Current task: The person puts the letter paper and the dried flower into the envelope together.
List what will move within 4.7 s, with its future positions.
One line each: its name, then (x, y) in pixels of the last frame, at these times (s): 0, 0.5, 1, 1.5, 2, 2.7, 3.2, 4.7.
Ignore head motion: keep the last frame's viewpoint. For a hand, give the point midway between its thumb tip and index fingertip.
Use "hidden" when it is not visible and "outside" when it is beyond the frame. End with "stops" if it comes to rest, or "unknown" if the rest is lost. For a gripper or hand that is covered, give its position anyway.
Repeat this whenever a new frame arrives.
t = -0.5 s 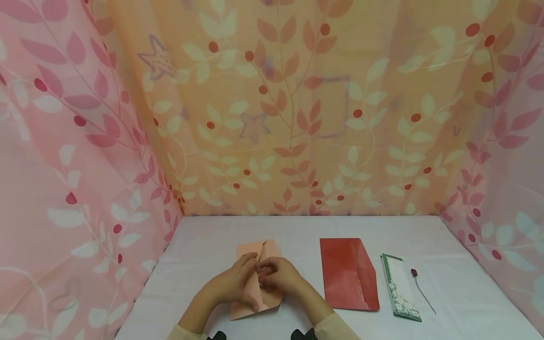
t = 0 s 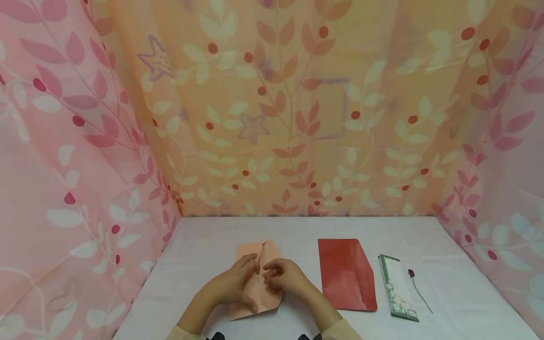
left hand: (256, 293) (258, 293) (259, 294) (260, 288) (264, 283) (290, 279) (319, 286) (354, 278)
right hand: (264, 278) (266, 279) (267, 281) (270, 281) (281, 280) (311, 278) (336, 277) (366, 282)

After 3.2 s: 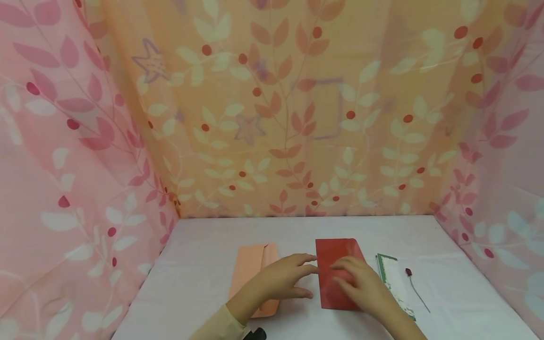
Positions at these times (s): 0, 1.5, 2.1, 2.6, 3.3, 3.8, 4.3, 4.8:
left hand: (316, 286) (351, 277) (354, 282) (357, 286) (352, 281) (348, 278) stops
right hand: (332, 277) (363, 282) (360, 289) (359, 290) (359, 289) (359, 288) (360, 289) (366, 283)

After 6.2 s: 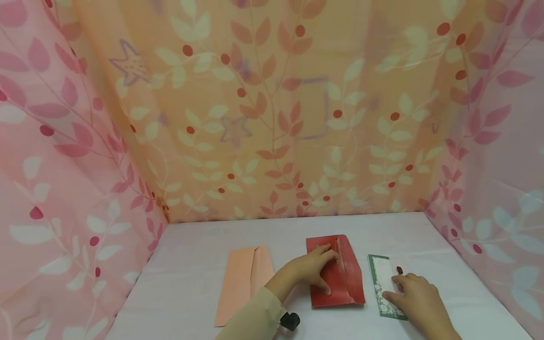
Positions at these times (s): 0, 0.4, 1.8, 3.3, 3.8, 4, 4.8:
green and white folded letter paper: (386, 285) (388, 284) (383, 286) (383, 267) (370, 269) (366, 270) (361, 271)
right hand: (389, 292) (392, 296) (393, 285) (393, 270) (382, 272) (379, 271) (369, 268)

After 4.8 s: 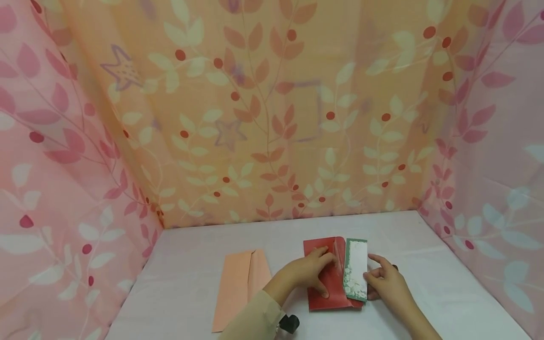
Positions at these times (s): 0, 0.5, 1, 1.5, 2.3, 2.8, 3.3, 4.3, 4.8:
green and white folded letter paper: (356, 269) (353, 269) (348, 269) (348, 269) (342, 270) (339, 268) hidden hidden hidden
right hand: (365, 267) (362, 266) (357, 267) (360, 267) (346, 268) (340, 268) (337, 271) stops

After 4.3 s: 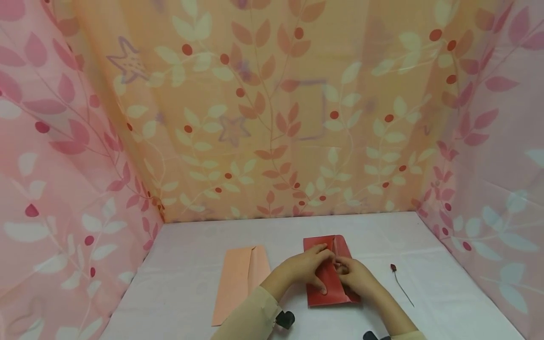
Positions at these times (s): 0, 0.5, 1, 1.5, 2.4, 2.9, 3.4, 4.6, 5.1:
dried red flower: (400, 285) (400, 285) (400, 285) (400, 285) (400, 285) (402, 278) (404, 278) stops
right hand: (331, 269) (334, 268) (357, 266) (376, 269) (396, 274) (398, 281) stops

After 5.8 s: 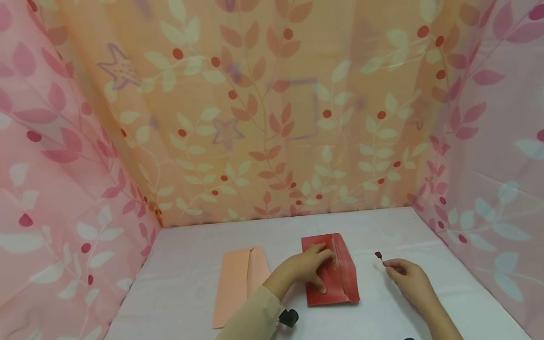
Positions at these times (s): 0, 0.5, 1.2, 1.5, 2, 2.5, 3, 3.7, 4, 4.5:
dried red flower: (384, 263) (376, 257) (360, 256) (353, 256) (349, 255) (339, 256) (336, 256) hidden hidden hidden
right hand: (385, 267) (378, 260) (363, 260) (357, 261) (350, 261) (342, 262) (338, 264) (333, 265) stops

